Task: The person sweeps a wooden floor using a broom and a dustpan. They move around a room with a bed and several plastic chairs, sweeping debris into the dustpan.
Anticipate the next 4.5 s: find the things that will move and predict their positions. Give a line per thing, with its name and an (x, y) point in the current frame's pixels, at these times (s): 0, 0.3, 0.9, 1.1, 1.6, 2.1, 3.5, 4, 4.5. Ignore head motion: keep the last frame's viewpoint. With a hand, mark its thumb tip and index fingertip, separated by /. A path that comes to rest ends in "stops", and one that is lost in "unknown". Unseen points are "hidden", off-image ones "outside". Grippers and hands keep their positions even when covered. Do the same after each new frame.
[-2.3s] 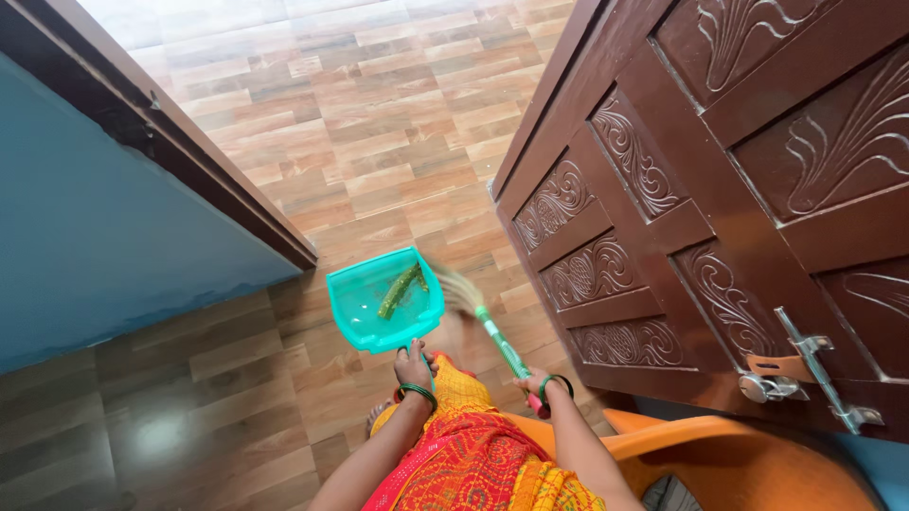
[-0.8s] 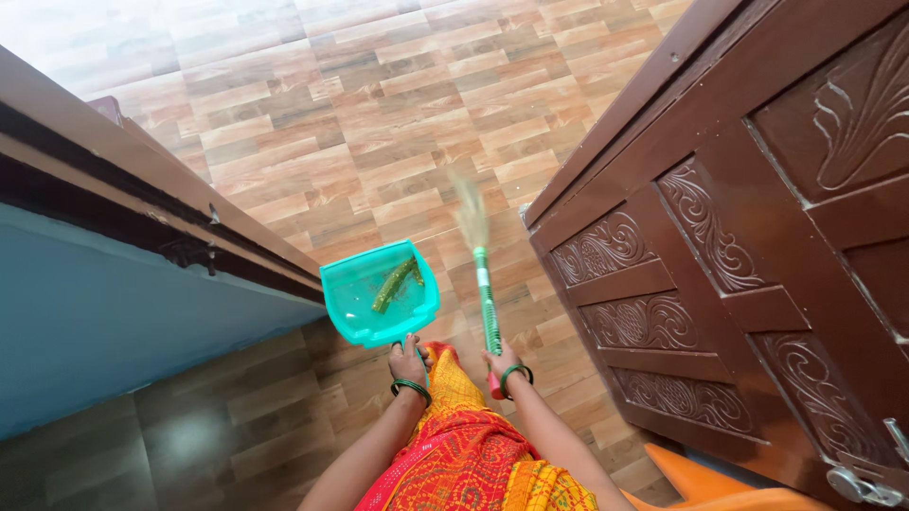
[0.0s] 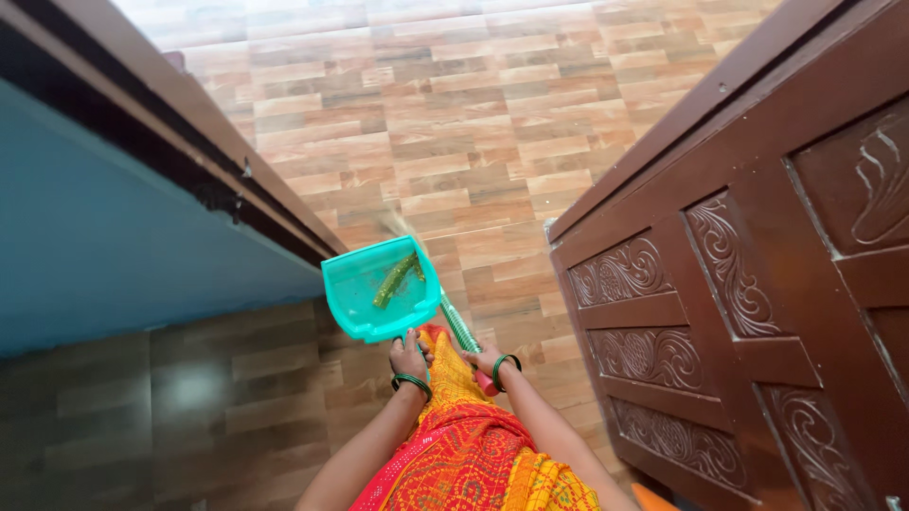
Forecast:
teal plastic dustpan: (382, 291) (385, 328) (358, 404) (353, 413) (321, 466) outside outside outside outside
grass broom with green handle: (445, 301) (493, 284) (423, 341) (400, 355) (431, 347) (382, 416) (310, 479) outside (321, 484)
left hand: (410, 327)/(418, 332) (418, 360)/(427, 365) (405, 422)/(416, 419) (400, 432)/(410, 429) (372, 479)/(383, 473) outside outside outside outside
right hand: (456, 351)/(462, 340) (484, 351)/(494, 350) (457, 399)/(461, 392) (448, 396)/(454, 401) (427, 406)/(435, 408) (398, 454)/(408, 465) (351, 503)/(371, 500) outside (362, 494)/(378, 489)

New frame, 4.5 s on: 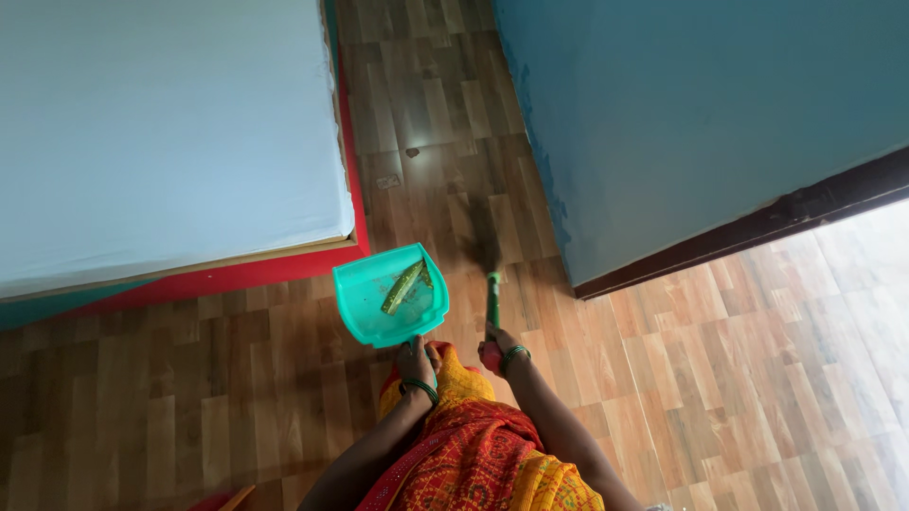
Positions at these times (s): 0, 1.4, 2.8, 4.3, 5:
teal plastic dustpan: (392, 297) (368, 234) (331, 187) (347, 124) (334, 66)
grass broom with green handle: (494, 282) (434, 205) (402, 199) (400, 93) (442, 62)
left hand: (417, 335)/(428, 338) (395, 269)/(406, 274) (358, 218)/(366, 222) (376, 150)/(386, 158) (360, 93)/(369, 101)
right hand: (484, 317)/(483, 331) (433, 266)/(439, 278) (407, 219)/(404, 234) (406, 143)/(409, 157) (416, 88)/(416, 107)

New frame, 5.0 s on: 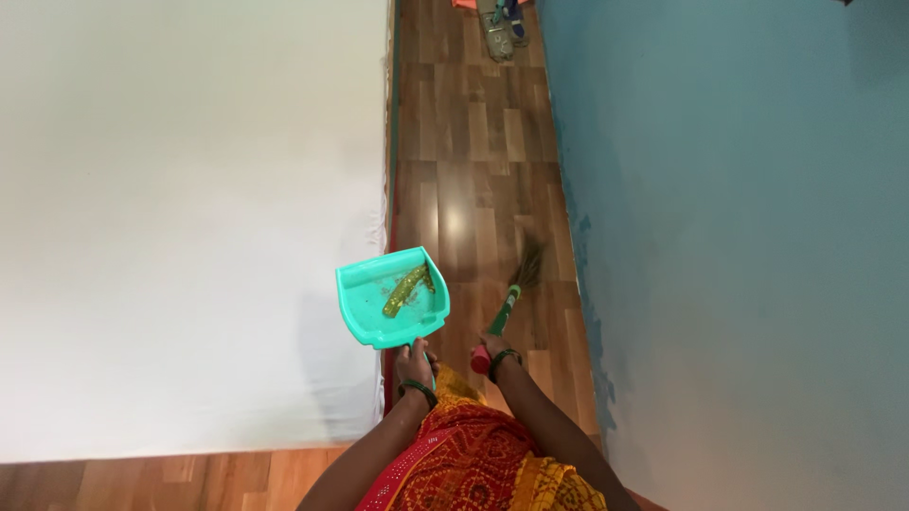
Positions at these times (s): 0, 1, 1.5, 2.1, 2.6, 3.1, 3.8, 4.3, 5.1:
teal plastic dustpan: (393, 299) (373, 253) (370, 245) (371, 218) (392, 177) (403, 162) (381, 108) (368, 84) (355, 75)
grass broom with green handle: (513, 295) (489, 256) (419, 282) (466, 193) (443, 201) (495, 143) (455, 128) (417, 88) (445, 66)
left hand: (417, 336)/(425, 343) (395, 288)/(400, 297) (392, 276)/(398, 283) (392, 248)/(399, 255) (413, 203)/(421, 210) (424, 189)/(430, 198) (400, 137)/(405, 144) (385, 110)/(393, 119) (374, 101)/(381, 110)
right hand: (479, 323)/(475, 337) (453, 292)/(447, 310) (421, 291)/(421, 308) (443, 238)/(442, 250) (446, 220)/(447, 231) (462, 188)/(466, 198) (443, 154)/(442, 167) (413, 125)/(419, 140) (419, 109)/(423, 125)

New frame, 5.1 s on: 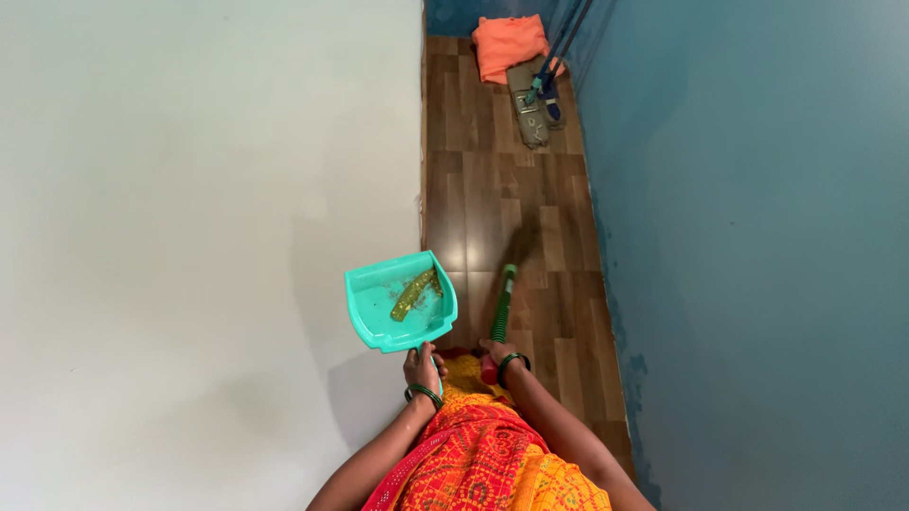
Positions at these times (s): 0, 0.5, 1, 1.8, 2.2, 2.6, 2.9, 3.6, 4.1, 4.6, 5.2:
teal plastic dustpan: (402, 302) (416, 260) (435, 226) (466, 190) (460, 153) (449, 133) (438, 127) (424, 114) (424, 92) (434, 72) (460, 46)
grass broom with green handle: (508, 277) (481, 272) (514, 204) (563, 201) (501, 188) (509, 161) (520, 133) (484, 130) (468, 120) (495, 76) (489, 89)
left hand: (425, 339)/(433, 346) (439, 295)/(445, 302) (457, 258)/(463, 266) (483, 222)/(488, 231) (475, 184)/(480, 193) (466, 164)/(468, 171) (456, 158)/(455, 160) (443, 143)/(445, 152) (441, 114)/(446, 120) (454, 97)/(458, 103) (477, 65)/(482, 78)
right hand: (478, 334)/(481, 351) (478, 303)/(477, 324) (491, 253)/(492, 272) (526, 221)/(520, 237) (495, 202)/(496, 219) (499, 189)/(496, 204) (488, 169)/(487, 186) (472, 161)/(474, 179) (463, 135)/(468, 150) (485, 110)/(489, 128) (489, 99)/(496, 119)

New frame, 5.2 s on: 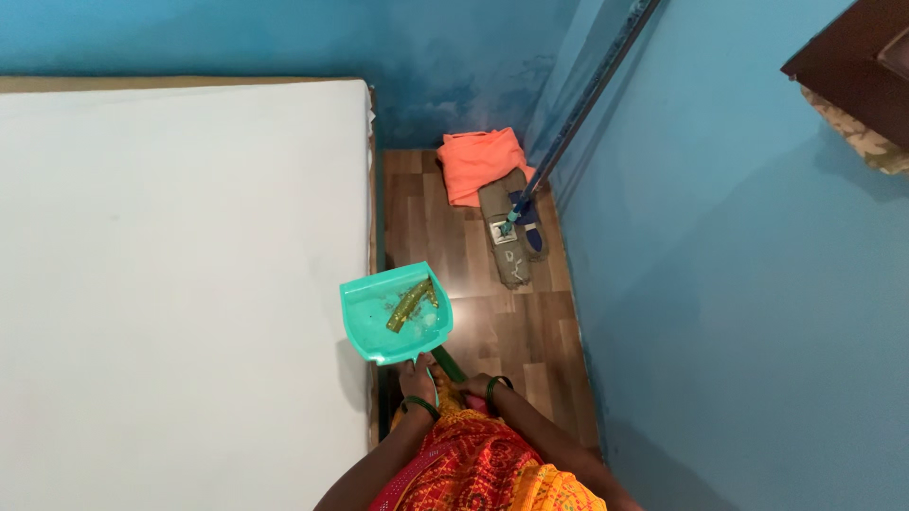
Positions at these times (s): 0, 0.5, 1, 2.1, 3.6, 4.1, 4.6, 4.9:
teal plastic dustpan: (396, 314) (389, 261) (361, 225) (413, 225) (529, 308) (570, 358) (583, 415) (589, 459)
grass broom with green handle: (440, 355) (444, 255) (417, 258) (471, 248) (560, 394) (587, 478) outside outside
left hand: (420, 344)/(428, 355) (410, 296)/(417, 306) (383, 257)/(388, 265) (418, 263)/(423, 267) (509, 345)/(505, 354) (534, 381)/(524, 385) (540, 427)/(527, 427) (543, 467)/(532, 466)
right hand: (440, 382)/(452, 396) (439, 319)/(454, 331) (418, 286)/(425, 302) (462, 282)/(452, 300) (524, 404)/(504, 414) (522, 438)/(507, 430) (509, 499)/(475, 482) outside

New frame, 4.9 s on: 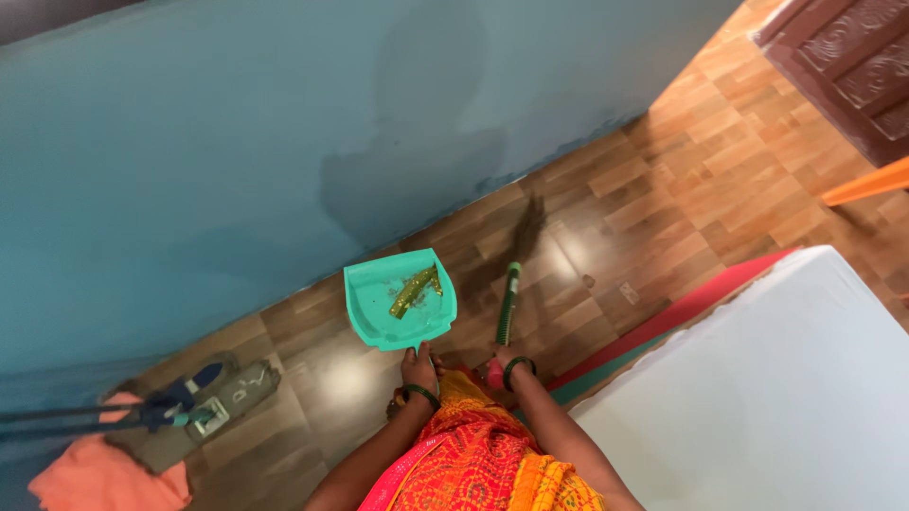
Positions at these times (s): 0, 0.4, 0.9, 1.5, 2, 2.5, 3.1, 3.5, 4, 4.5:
teal plastic dustpan: (401, 301) (455, 282) (490, 274) (512, 268) (522, 251) (530, 226) (546, 207) (566, 210) (575, 192) (606, 177)
grass broom with green handle: (514, 275) (501, 322) (583, 272) (559, 307) (597, 252) (565, 277) (560, 269) (612, 273) (617, 279) (683, 209)
left hand: (424, 338)/(428, 347) (474, 323)/(478, 332) (505, 307)/(507, 311) (521, 304)/(518, 321) (527, 290)/(521, 306) (524, 267)/(522, 278) (537, 243)/(533, 255) (554, 240)/(553, 251) (565, 227)/(562, 237) (600, 212)/(598, 224)
right hand: (487, 336)/(489, 350) (504, 357)/(507, 373) (551, 326)/(551, 340) (554, 355)/(557, 375) (560, 311)/(560, 326) (544, 318)/(536, 337) (546, 306)/(545, 320) (566, 317)/(565, 331) (588, 284)/(567, 304) (646, 249)/(634, 263)

